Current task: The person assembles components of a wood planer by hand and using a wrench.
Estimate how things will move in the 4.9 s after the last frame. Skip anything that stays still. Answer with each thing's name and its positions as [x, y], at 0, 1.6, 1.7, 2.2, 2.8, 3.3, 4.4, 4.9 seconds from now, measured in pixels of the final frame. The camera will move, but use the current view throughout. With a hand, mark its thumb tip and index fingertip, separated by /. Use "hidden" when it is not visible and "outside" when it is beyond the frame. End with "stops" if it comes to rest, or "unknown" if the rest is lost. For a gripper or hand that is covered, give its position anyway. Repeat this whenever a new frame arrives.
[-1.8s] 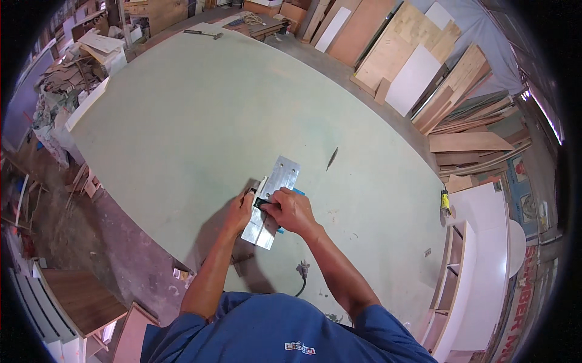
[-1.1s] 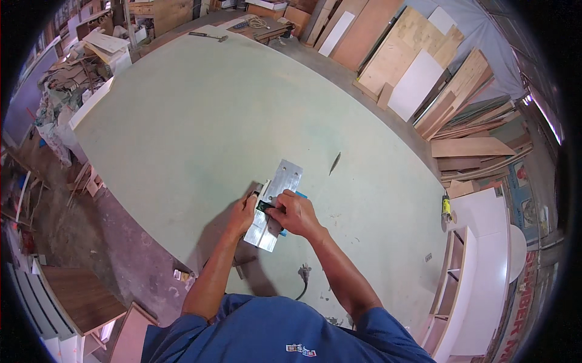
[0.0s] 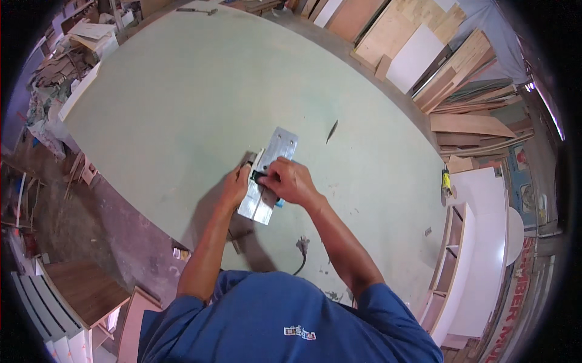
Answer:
small open-ended steel wrench: hidden hidden hidden hidden hidden [320, 217] [305, 190] [294, 188]
right hand: [266, 182]/[275, 177] [271, 182]/[274, 177] [272, 182]/[274, 177] [270, 183]/[271, 178] [282, 175]/[288, 174] [324, 218]/[329, 217] [305, 193]/[302, 189] [296, 187]/[292, 195]

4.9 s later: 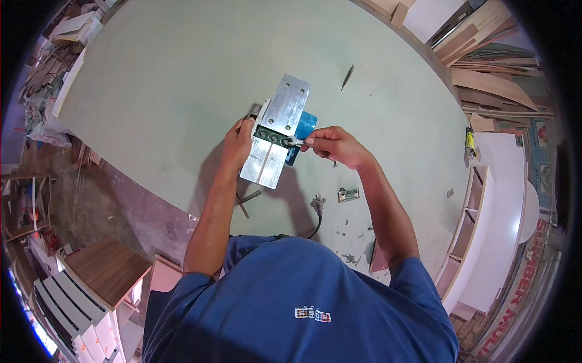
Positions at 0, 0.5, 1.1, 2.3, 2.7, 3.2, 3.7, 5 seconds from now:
small open-ended steel wrench: [306, 142] [303, 141] [300, 135] [303, 138] [296, 131] [303, 146] [307, 143] [302, 147]
right hand: [308, 142]/[305, 151] [303, 138]/[306, 145] [299, 135]/[308, 138] [308, 136]/[308, 134] [298, 128]/[299, 127] [303, 148]/[310, 151] [310, 140]/[311, 145] [303, 146]/[309, 153]

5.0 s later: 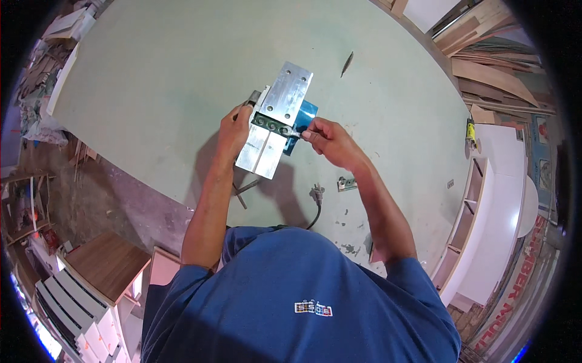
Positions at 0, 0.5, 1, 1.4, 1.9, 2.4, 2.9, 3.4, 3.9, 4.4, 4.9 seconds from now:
small open-ended steel wrench: [302, 135] [300, 142] [313, 132] [308, 130] [305, 130] [303, 136] [294, 157] [306, 127] [303, 125] [296, 146] [309, 138]
right hand: [304, 134]/[310, 141] [302, 140]/[302, 149] [314, 130]/[311, 138] [313, 127]/[315, 135] [308, 126]/[313, 133] [303, 137]/[307, 144] [300, 156]/[298, 163] [309, 123]/[311, 130] [305, 123]/[310, 128] [298, 147]/[299, 156] [312, 138]/[308, 141]

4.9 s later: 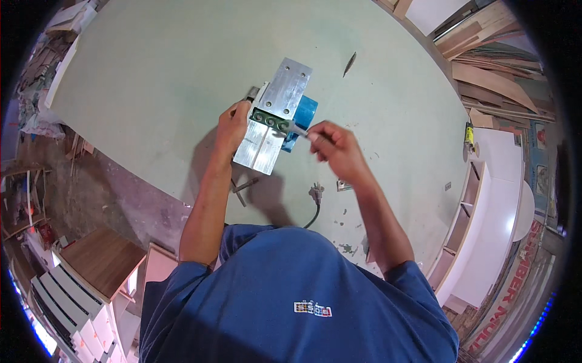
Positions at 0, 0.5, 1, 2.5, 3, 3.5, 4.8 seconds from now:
small open-ended steel wrench: [307, 135] [306, 125] [304, 123] [311, 124] [300, 117] [292, 113] [298, 131]
right hand: [310, 135]/[307, 138] [310, 122]/[310, 126] [309, 121]/[311, 126] [316, 124]/[316, 127] [305, 114]/[304, 116] [298, 109]/[297, 109] [298, 132]/[295, 138]

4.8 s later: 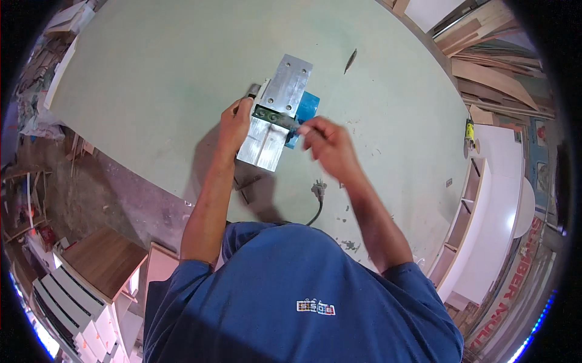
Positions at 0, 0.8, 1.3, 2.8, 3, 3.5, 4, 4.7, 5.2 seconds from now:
small open-ended steel wrench: [301, 129] [302, 114] [302, 123] [305, 122] [303, 116] [301, 130] [302, 138] [304, 118] [300, 115]
right hand: [301, 129]/[298, 136] [307, 111]/[307, 113] [308, 120]/[313, 123] [308, 119]/[312, 128] [306, 111]/[311, 118] [303, 128]/[308, 136] [311, 135]/[304, 149] [307, 114]/[313, 121] [305, 112]/[309, 112]

